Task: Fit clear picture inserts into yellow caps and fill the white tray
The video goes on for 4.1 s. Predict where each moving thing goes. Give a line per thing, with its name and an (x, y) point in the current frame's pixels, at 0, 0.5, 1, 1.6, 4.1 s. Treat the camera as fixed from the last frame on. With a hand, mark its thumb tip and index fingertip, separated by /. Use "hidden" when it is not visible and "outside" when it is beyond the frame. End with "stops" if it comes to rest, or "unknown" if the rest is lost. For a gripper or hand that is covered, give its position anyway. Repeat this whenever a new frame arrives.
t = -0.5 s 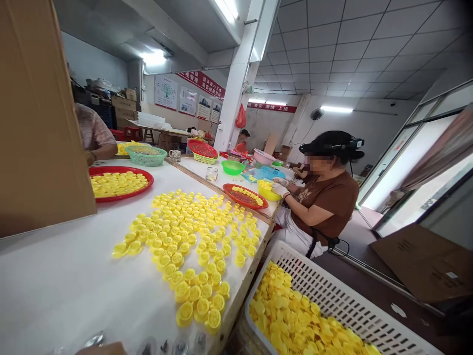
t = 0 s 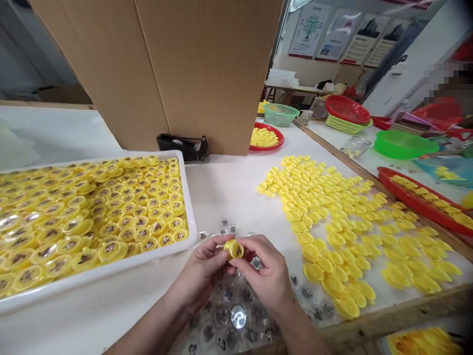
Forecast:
yellow cap with picture insert: (234, 249) (232, 246) (232, 249) (231, 250) (99, 172)
left hand: (235, 250)/(236, 238) (234, 248)/(234, 235) (234, 250)/(235, 237) (237, 253)/(233, 245) (114, 171)/(100, 175)
right hand: (240, 257)/(236, 243) (242, 256)/(236, 241) (239, 257)/(237, 242) (240, 260)/(236, 243) (247, 244)/(246, 238)

